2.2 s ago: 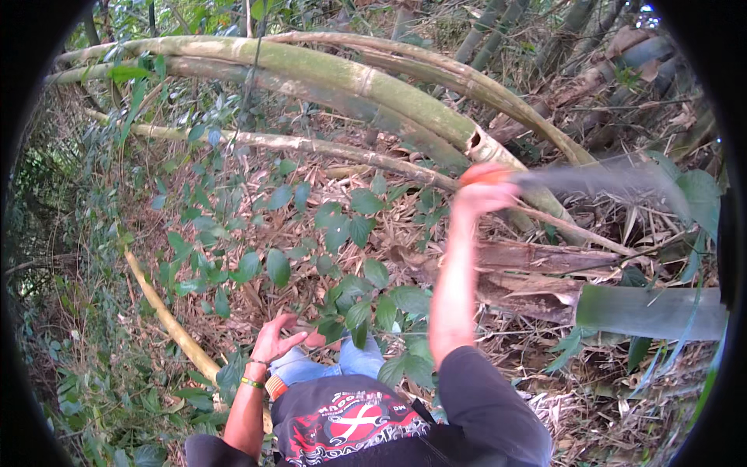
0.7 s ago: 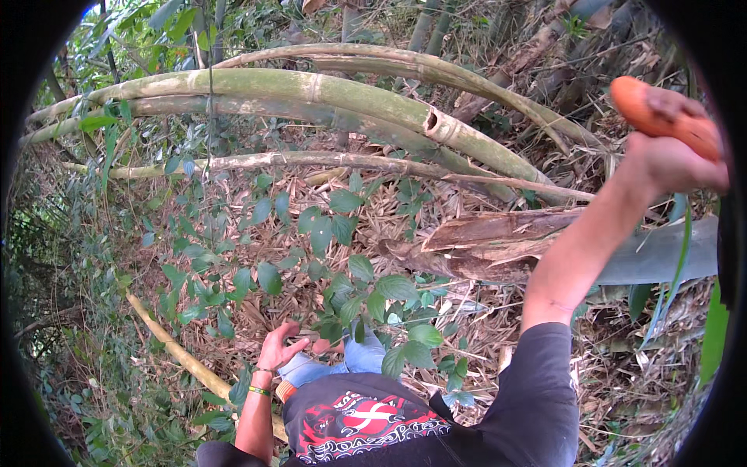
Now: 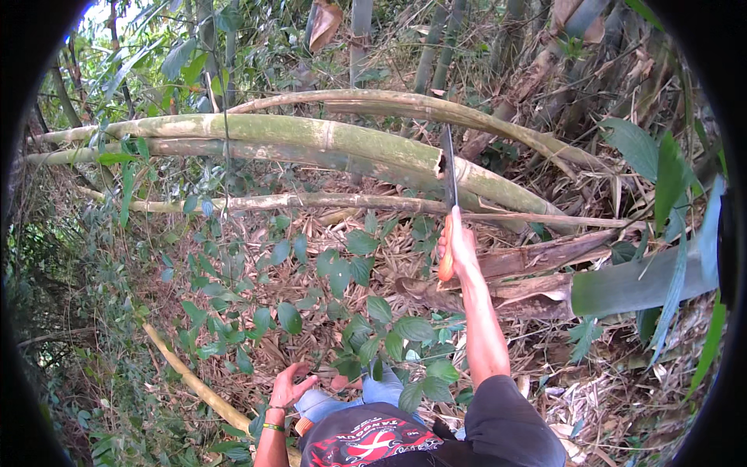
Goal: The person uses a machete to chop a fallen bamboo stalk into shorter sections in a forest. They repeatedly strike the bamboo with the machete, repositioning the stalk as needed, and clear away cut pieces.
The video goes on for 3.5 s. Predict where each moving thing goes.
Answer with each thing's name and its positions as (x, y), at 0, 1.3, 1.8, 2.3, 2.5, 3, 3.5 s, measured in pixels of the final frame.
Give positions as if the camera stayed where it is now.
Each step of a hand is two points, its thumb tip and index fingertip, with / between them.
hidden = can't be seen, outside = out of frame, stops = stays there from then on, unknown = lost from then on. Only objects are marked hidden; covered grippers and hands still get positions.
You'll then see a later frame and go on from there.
machete with orange handle: (451, 193) (520, 155) (445, 197) (438, 187) (442, 211) (487, 164) (647, 152)
left hand: (317, 379)/(307, 366) (321, 376)/(311, 362) (321, 382)/(311, 368) (318, 363)/(310, 349) (330, 350)/(321, 334) (323, 373)/(314, 359) (303, 378)/(295, 368)
right hand: (456, 208)/(443, 233) (513, 187)/(493, 211) (445, 206)/(432, 227) (424, 212)/(419, 226) (438, 226)/(424, 248) (514, 173)/(491, 177) (595, 149)/(571, 149)

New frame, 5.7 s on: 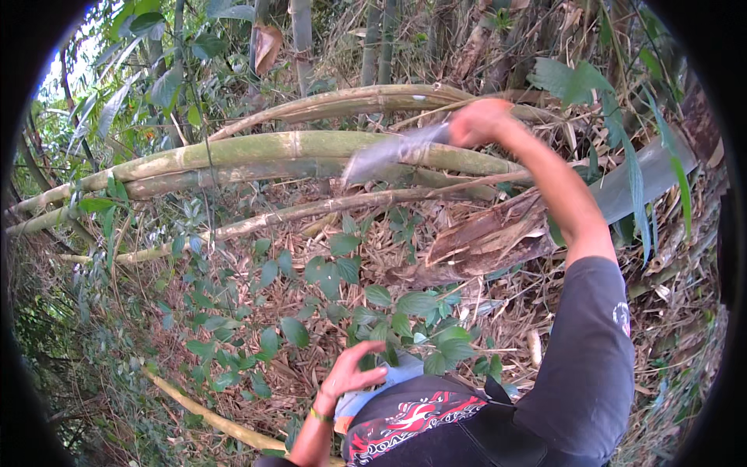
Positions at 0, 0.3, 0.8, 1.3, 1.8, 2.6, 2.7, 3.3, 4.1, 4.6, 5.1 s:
machete with orange handle: (420, 140) (429, 152) (512, 121) (445, 104) (373, 218) (450, 114) (442, 128) (395, 172) (422, 173) (449, 182) (473, 153)
left hand: (385, 370)/(381, 344) (381, 367)/(379, 342) (376, 382)/(377, 357) (385, 381)/(384, 346) (404, 380)/(409, 336) (370, 395)/(379, 354) (374, 394)/(383, 351) (399, 402)/(412, 352) (386, 353)/(389, 302) (333, 172)/(317, 148) (337, 105)/(330, 92)
right hand: (449, 149)/(463, 138) (427, 161)/(437, 154) (501, 125)/(515, 123) (478, 129)/(489, 122) (415, 182)/(421, 161) (471, 124)/(491, 120) (469, 132)/(489, 128) (438, 166)/(453, 157) (426, 182)/(422, 206) (443, 200)/(438, 217) (458, 171)/(447, 183)

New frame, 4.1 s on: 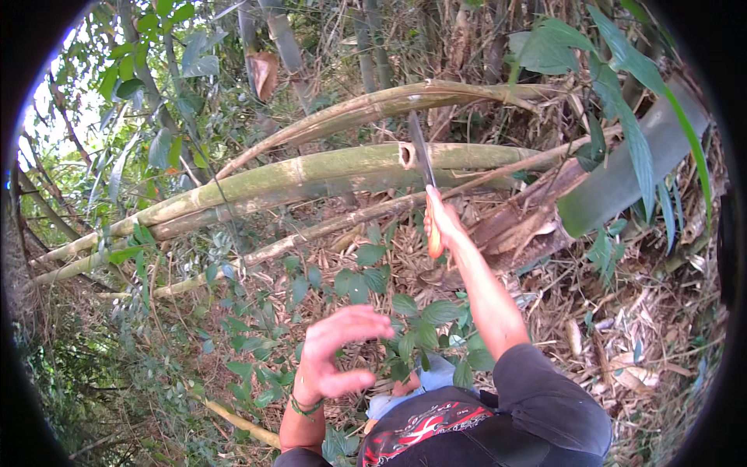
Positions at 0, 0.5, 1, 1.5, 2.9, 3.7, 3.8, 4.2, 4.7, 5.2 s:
machete with orange handle: (428, 179) (458, 183) (479, 148) (467, 156) (435, 157) (445, 183) (427, 200) (566, 61) (469, 116) (418, 197)
split tan bamboo stalk: (373, 104) (373, 104) (371, 100) (379, 97) (353, 118) stops
left hand: (378, 378)/(382, 327) (335, 195)/(316, 173) (335, 123)/(324, 112) (327, 122)/(321, 114) (311, 383)/(288, 362) (340, 394)/(321, 377) (344, 390)/(325, 372) (330, 393)/(312, 375) (338, 386)/(321, 366) (345, 391)/(327, 372)
right hand: (433, 187)/(434, 212) (454, 203)/(452, 220) (466, 169)/(458, 183) (460, 173)/(445, 186) (433, 175)/(434, 199) (444, 196)/(434, 211) (422, 207)/(418, 230) (568, 100)/(511, 97) (476, 139)/(465, 172) (419, 212)/(418, 233)

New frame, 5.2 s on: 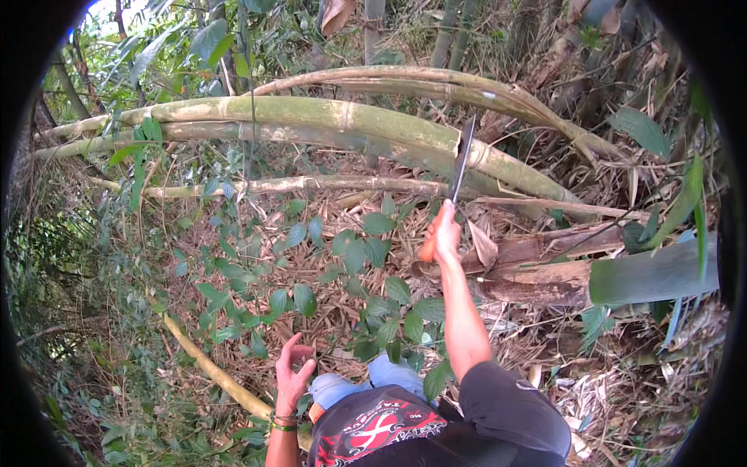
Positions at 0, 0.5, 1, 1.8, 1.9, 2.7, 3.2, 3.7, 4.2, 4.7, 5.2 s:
machete with orange handle: (455, 189) (671, 178) (606, 132) (529, 147) (625, 123) (470, 193) (454, 203) (469, 237) (476, 225) (476, 190) (455, 192)
left hand: (313, 361)/(300, 334) (310, 358)/(296, 332) (316, 352)/(305, 325) (326, 349)/(312, 319) (322, 348)/(308, 318) (333, 349)/(316, 319) (350, 332)/(335, 299) (373, 187)/(373, 145) (390, 146)/(409, 115) (380, 165)/(376, 124) (309, 331)/(284, 305)
right hand: (450, 205)/(441, 225) (654, 198)/(605, 153) (601, 162)/(567, 168) (533, 169)/(508, 186) (632, 147)/(590, 143) (464, 204)/(455, 221) (448, 217)/(443, 234) (447, 262)/(449, 278) (448, 262)/(450, 272) (452, 224)/(453, 236) (437, 209)/(438, 213)

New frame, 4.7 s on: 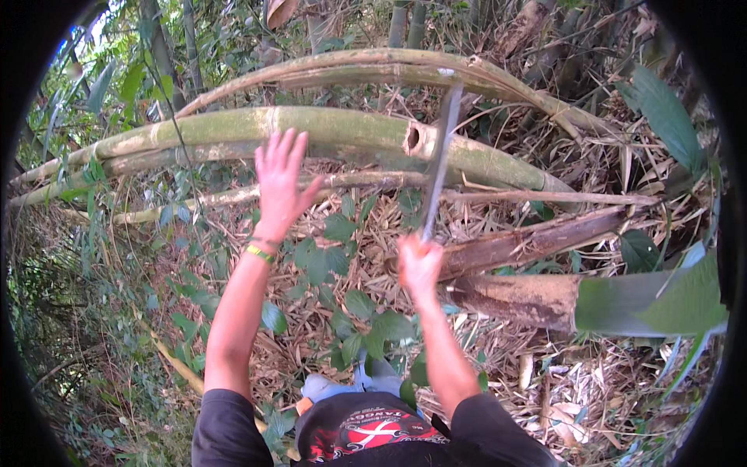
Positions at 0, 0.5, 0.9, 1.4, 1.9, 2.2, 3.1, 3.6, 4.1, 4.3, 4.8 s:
machete with orange handle: (433, 193) (412, 194) (648, 109) (481, 125) (411, 208) (680, 112) (440, 185) (447, 210) (434, 252) (434, 251) (412, 259)
left hand: (315, 179)/(300, 135) (273, 361)/(243, 339) (270, 383)/(243, 361) (280, 380)/(253, 356) (289, 387)/(264, 365) (280, 372)/(257, 347) (283, 384)/(260, 362) (281, 320)/(254, 285) (361, 158)/(375, 107) stops
right hand: (407, 236)/(410, 250) (393, 215)/(395, 219) (564, 80)/(555, 101) (442, 168)/(440, 182) (397, 238)/(399, 242) (595, 85)/(584, 103) (431, 199)/(434, 206) (410, 253)/(412, 260) (401, 303)/(406, 308) (399, 299)/(403, 308) (384, 311)/(389, 317)

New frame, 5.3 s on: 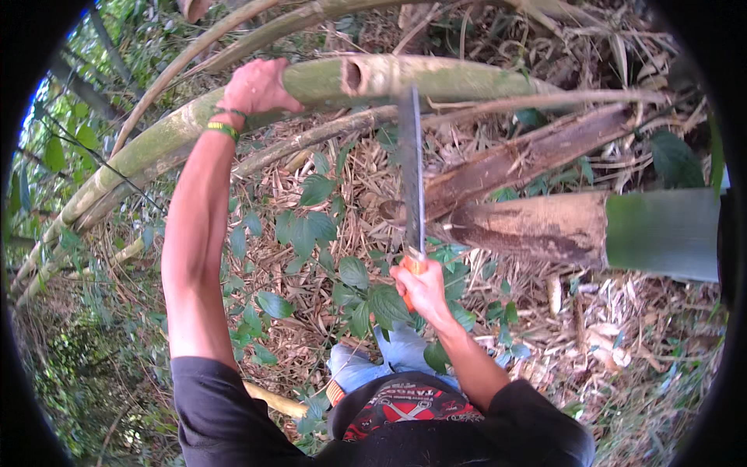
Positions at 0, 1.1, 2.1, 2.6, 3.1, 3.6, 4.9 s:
machete with orange handle: (414, 204) (489, 173) (466, 170) (449, 159) (417, 183) (409, 210) hidden
thick green bamboo stalk with a hole: (193, 119) (182, 137) (198, 121) (191, 119) (181, 129) stops
left hand: (296, 107)/(282, 75) (308, 124)/(278, 97) (312, 108)/(287, 84) (314, 107)/(287, 66) (330, 353)/(307, 343) (330, 373)/(319, 373) (322, 368)/(311, 366)
right hand: (393, 271)/(401, 277) (445, 242)/(453, 240) (435, 232)/(436, 234) (417, 204)/(425, 209) (418, 206)/(417, 225) (416, 228)/(412, 251) (698, 158)/(593, 45)

